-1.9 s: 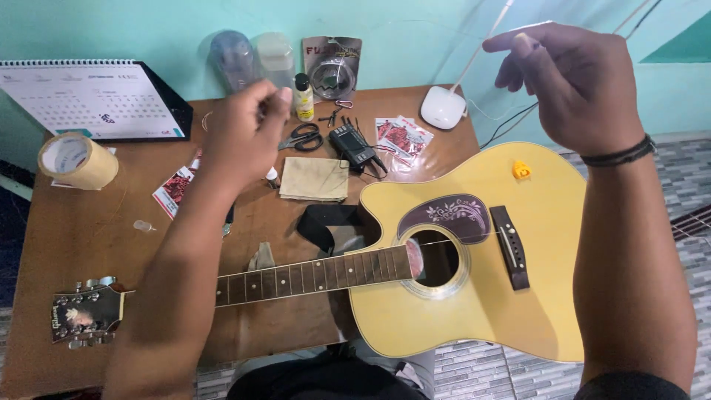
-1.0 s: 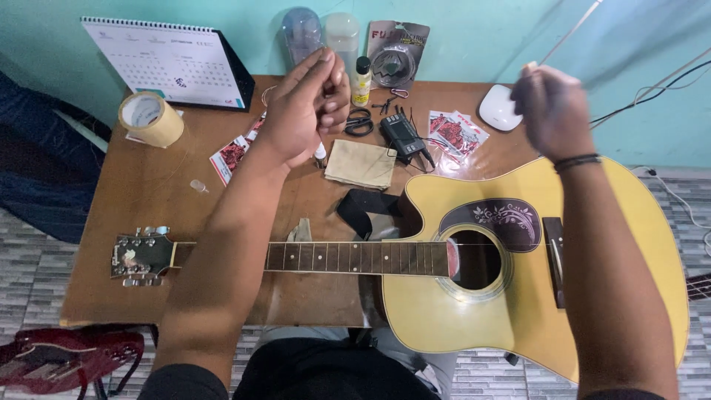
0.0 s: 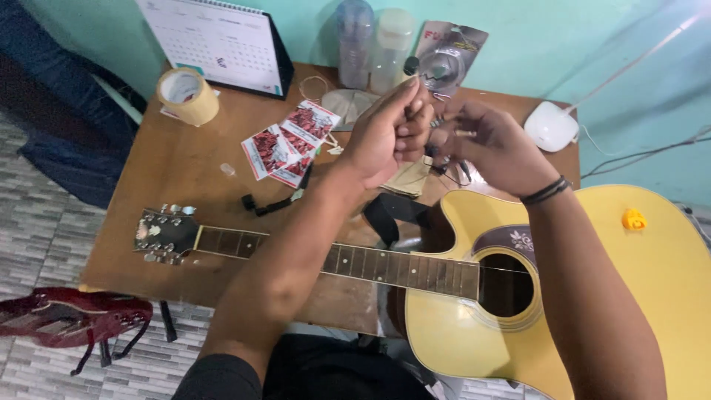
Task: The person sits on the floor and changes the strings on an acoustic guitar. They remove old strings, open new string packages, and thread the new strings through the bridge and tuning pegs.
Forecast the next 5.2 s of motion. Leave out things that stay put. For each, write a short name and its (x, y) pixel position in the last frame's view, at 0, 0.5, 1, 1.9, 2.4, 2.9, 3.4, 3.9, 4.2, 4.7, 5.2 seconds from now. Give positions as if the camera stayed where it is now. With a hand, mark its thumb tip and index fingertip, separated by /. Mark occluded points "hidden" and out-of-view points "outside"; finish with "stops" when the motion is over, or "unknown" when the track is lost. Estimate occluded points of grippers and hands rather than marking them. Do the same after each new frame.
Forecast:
thin steel guitar string: (420, 80) (334, 76) (271, 65) (309, 150) (253, 204) (278, 237) (335, 245) (372, 256) (376, 260) stops
left hand: (413, 79)/(412, 107) (312, 91)/(319, 117) (226, 83)/(241, 94) (270, 159)/(277, 152) (214, 202)/(217, 202) (237, 240)/(234, 237) (269, 271)/(257, 237) (352, 281)/(346, 247) (391, 292)/(383, 261) (384, 286)/(381, 259) (334, 295)/(330, 270)
right hand: (440, 139)/(434, 114) (444, 143)/(437, 153) (448, 131)/(436, 113) (482, 103)/(486, 108) (489, 131)/(493, 110) (366, 240)/(367, 232) (364, 257)/(367, 253) (524, 133)/(534, 144) (533, 128)/(543, 115) (538, 112)/(544, 104) (289, 146)/(304, 141)

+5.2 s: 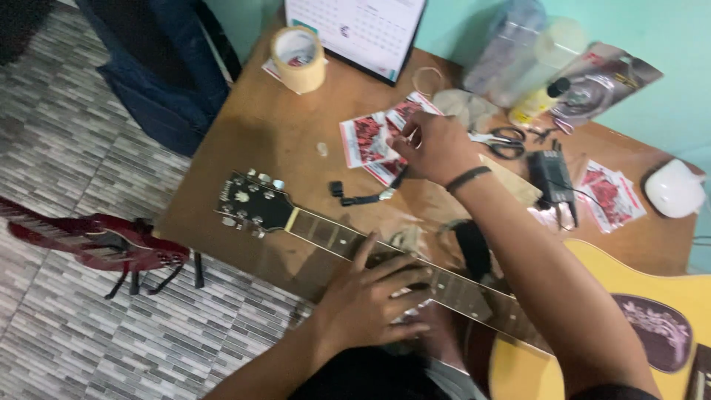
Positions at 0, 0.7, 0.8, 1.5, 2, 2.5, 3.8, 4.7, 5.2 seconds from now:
red and white string packet: (367, 140) (376, 144) (379, 161) (487, 342) outside outside (638, 198) (698, 256) (698, 256)
left hand: (431, 321)/(429, 293) (352, 260)/(348, 237) (348, 233)/(331, 205) (466, 364)/(456, 338) outside outside/(538, 394) (626, 185)/(627, 178) outside outside
right hand: (395, 141)/(412, 138) (388, 144)/(400, 147) (402, 167)/(406, 160) (526, 372)/(565, 322) outside outside outside outside outside

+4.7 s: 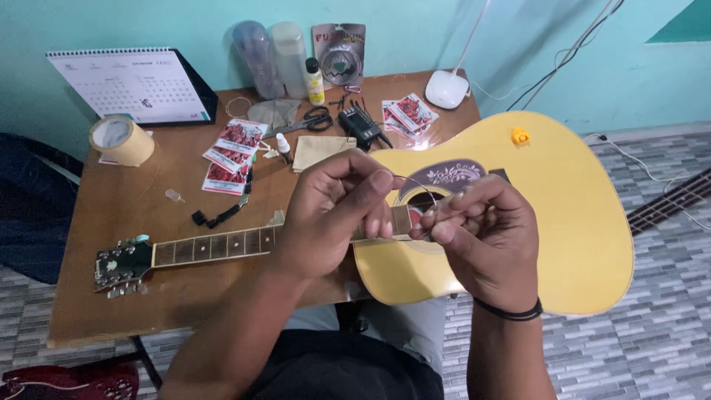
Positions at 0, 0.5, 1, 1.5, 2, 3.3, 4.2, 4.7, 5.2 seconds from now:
thin steel guitar string: (416, 202) (389, 246) (404, 233) (418, 252) (392, 218) (403, 235) (406, 222) (392, 205) (391, 208)
left hand: (388, 175)/(398, 183) (371, 231)/(374, 233) (388, 235)/(388, 229) (409, 220)/(403, 231) (373, 202)/(366, 214) (385, 197)/(379, 216) (388, 216)/(386, 225) (368, 190)/(361, 205) (373, 183)/(372, 195)
right hand: (435, 231)/(455, 203) (408, 302)/(426, 250) (409, 259)/(441, 210) (436, 291)/(461, 244) (408, 242)/(445, 216) (424, 273)/(471, 246) (410, 250)/(461, 227) (413, 242)/(419, 238) (414, 237)/(416, 224)

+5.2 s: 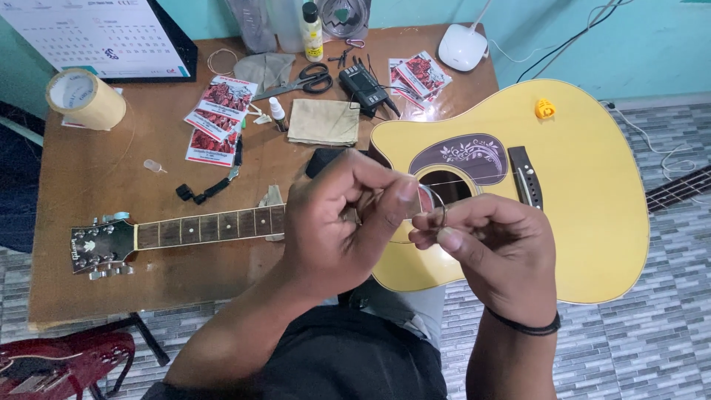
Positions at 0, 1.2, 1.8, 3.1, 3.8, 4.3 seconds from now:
thin steel guitar string: (420, 211) (419, 160) (427, 133) (414, 188) (429, 194) (412, 188)
left hand: (409, 190)/(402, 200) (424, 135)/(425, 148) (420, 121)/(417, 136) (407, 149)/(411, 169) (409, 159)/(411, 174) (407, 164)/(408, 167)
right hand: (441, 241)/(443, 225) (446, 176)/(438, 168) (433, 137)/(456, 135) (422, 220)/(451, 180) (448, 228)/(470, 184) (410, 201)/(422, 182)

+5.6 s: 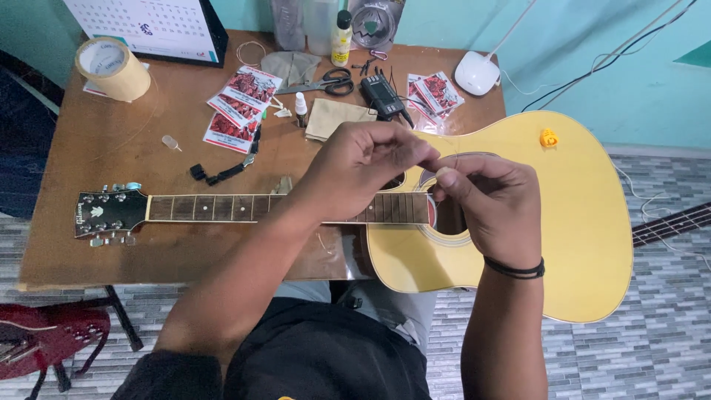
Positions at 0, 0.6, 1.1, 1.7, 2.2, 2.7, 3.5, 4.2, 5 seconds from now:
thin steel guitar string: (428, 172) (419, 180) (455, 140) (469, 138) (403, 152) (395, 171) (394, 168) (404, 174) (409, 143)
left hand: (425, 152)/(434, 148) (402, 128)/(412, 160) (382, 159)/(408, 139) (358, 144)/(368, 137) (350, 128)/(378, 162) (348, 144)/(397, 158) (398, 157)/(414, 130) (383, 151)/(423, 160) (309, 131)/(321, 150)
right hand: (443, 170)/(443, 181) (452, 185)/(453, 196) (539, 135)/(524, 148) (608, 143)/(603, 157) (448, 182)/(435, 153) (437, 186)/(456, 231) (382, 192)/(390, 229) (410, 183)/(413, 183) (510, 149)/(499, 160)

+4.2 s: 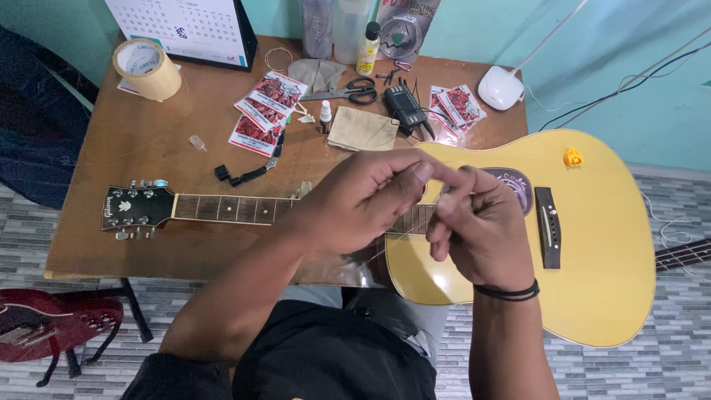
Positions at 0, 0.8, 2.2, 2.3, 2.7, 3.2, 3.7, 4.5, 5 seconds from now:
thin steel guitar string: (437, 189) (441, 157) (417, 198) (415, 209) (414, 207) (431, 186) (414, 191) (410, 172) (414, 188)
left hand: (424, 167)/(458, 176) (347, 141)/(356, 160) (414, 199)/(399, 197) (417, 209)/(398, 204) (407, 215)/(398, 211) (361, 185)/(354, 176) (337, 145)/(319, 144) (385, 160)/(355, 169) (404, 190)/(376, 185)
right hand: (439, 197)/(441, 197) (541, 168)/(529, 179) (415, 219)/(417, 192) (422, 222)/(427, 209) (471, 186)/(464, 202) (516, 192)/(518, 200) (498, 235)/(497, 258) (444, 208)/(434, 248) (426, 198)/(414, 196)

